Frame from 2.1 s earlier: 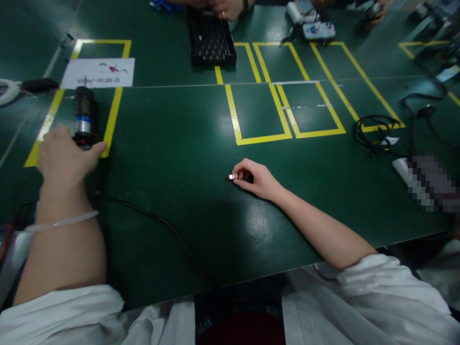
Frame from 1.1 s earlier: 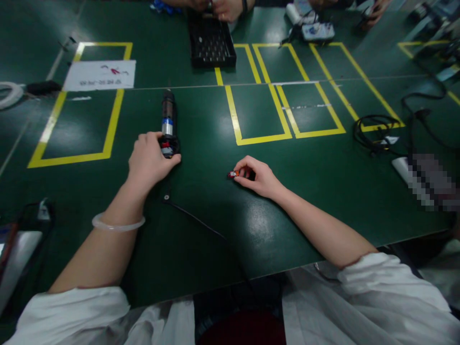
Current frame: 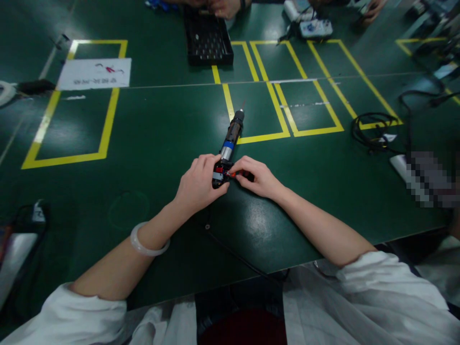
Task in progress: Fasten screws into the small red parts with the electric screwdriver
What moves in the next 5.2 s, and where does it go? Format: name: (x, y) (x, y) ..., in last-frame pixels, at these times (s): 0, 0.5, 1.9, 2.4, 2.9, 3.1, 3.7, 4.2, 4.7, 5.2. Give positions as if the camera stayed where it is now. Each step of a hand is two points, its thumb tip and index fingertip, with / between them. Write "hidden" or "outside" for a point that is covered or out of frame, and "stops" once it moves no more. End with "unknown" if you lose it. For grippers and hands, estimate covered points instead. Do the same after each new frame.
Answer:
black corded electric screwdriver with blue band: (229, 146) (231, 145) (121, 117) (86, 119) stops
small red part with metal tip: (231, 173) (230, 173) (124, 141) (97, 142) (102, 125) (186, 143) (231, 174) stops
left hand: (225, 182)/(222, 159) (226, 182)/(222, 159) (136, 142)/(113, 122) (115, 140)/(95, 129) (116, 130)/(112, 126) (187, 144)/(190, 135) (226, 170)/(231, 168) (231, 179)/(228, 177) stops

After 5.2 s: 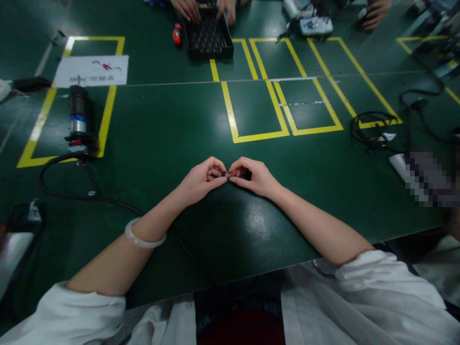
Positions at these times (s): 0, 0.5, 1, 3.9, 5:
black corded electric screwdriver with blue band: (79, 118) (79, 118) (79, 118) (133, 117) (227, 143)
left hand: (228, 180)/(225, 173) (229, 182)/(226, 171) (229, 178)/(227, 172) (160, 151)/(139, 131) (226, 181)/(221, 154)

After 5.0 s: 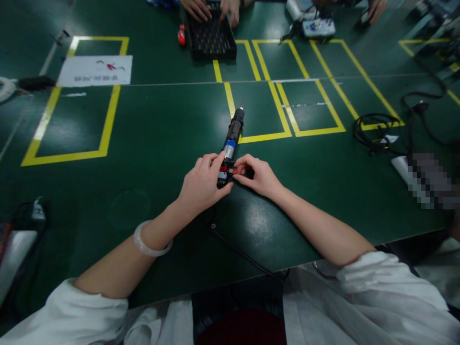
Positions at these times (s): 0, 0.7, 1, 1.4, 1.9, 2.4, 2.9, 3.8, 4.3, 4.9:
black corded electric screwdriver with blue band: (231, 144) (232, 144) (233, 143) (213, 133) (128, 112) (95, 111) (91, 111) stops
small red part with metal tip: (233, 171) (232, 171) (232, 171) (211, 160) (130, 136) (102, 136) (146, 147) (235, 168) (228, 164) (229, 162)
left hand: (228, 181)/(224, 155) (232, 179)/(224, 154) (233, 173)/(226, 150) (214, 162)/(206, 139) (144, 134)/(124, 118) (113, 139)/(87, 130) unknown
right hand: (234, 177)/(236, 170) (236, 174)/(236, 173) (239, 171)/(237, 172) (240, 170)/(237, 171) (239, 171)/(237, 174) (238, 172)/(237, 174) (238, 171)/(236, 174) (235, 174)/(235, 169) (225, 170)/(229, 164) (232, 165)/(231, 161)

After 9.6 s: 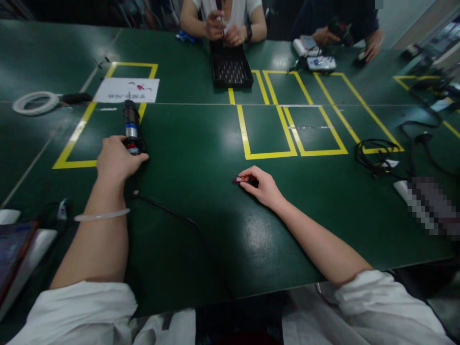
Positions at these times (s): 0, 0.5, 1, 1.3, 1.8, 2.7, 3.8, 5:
black corded electric screwdriver with blue band: (132, 127) (202, 137) (239, 154) (239, 154) (241, 154) (163, 131) (133, 130) (133, 130)
small red part with metal tip: (240, 179) (242, 176) (241, 178) (240, 178) (241, 178) (160, 151) (152, 134) (241, 179)
left hand: (144, 155)/(125, 140) (209, 170)/(198, 151) (236, 187)/(231, 165) (236, 187)/(231, 165) (242, 184)/(232, 162) (170, 152)/(156, 134) (161, 139)/(157, 135) (242, 179)/(239, 179)
right hand: (242, 184)/(239, 179) (244, 180)/(242, 175) (243, 183)/(242, 179) (244, 182)/(241, 180) (248, 178)/(245, 176) (249, 174)/(241, 174) (253, 180)/(252, 187) (239, 184)/(242, 181)

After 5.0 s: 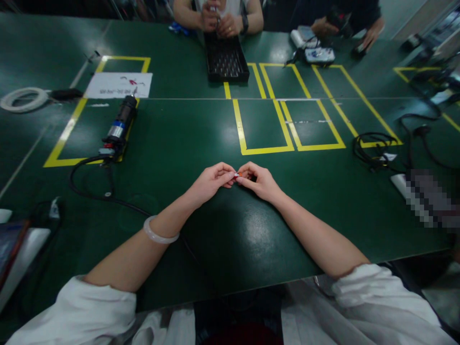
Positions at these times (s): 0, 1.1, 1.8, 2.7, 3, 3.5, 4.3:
left hand: (238, 175)/(235, 175) (238, 179)/(236, 175) (237, 178)/(234, 174) (236, 180)/(234, 168) (236, 180)/(235, 169) (168, 145)/(156, 127) unknown

